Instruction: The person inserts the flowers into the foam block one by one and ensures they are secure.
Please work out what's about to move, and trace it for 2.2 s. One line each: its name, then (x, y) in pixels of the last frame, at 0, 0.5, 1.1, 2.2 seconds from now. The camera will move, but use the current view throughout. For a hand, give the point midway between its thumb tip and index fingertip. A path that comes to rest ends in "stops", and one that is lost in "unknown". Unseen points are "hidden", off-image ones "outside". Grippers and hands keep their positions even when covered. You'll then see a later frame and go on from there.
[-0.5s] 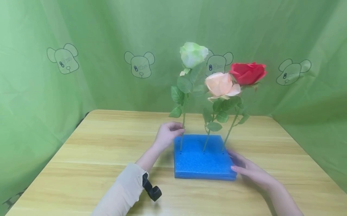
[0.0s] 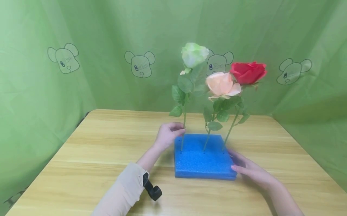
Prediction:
pale green artificial rose: (187, 89) (187, 93) (188, 102) hidden
left hand: (193, 128) (193, 131) (193, 137) unknown

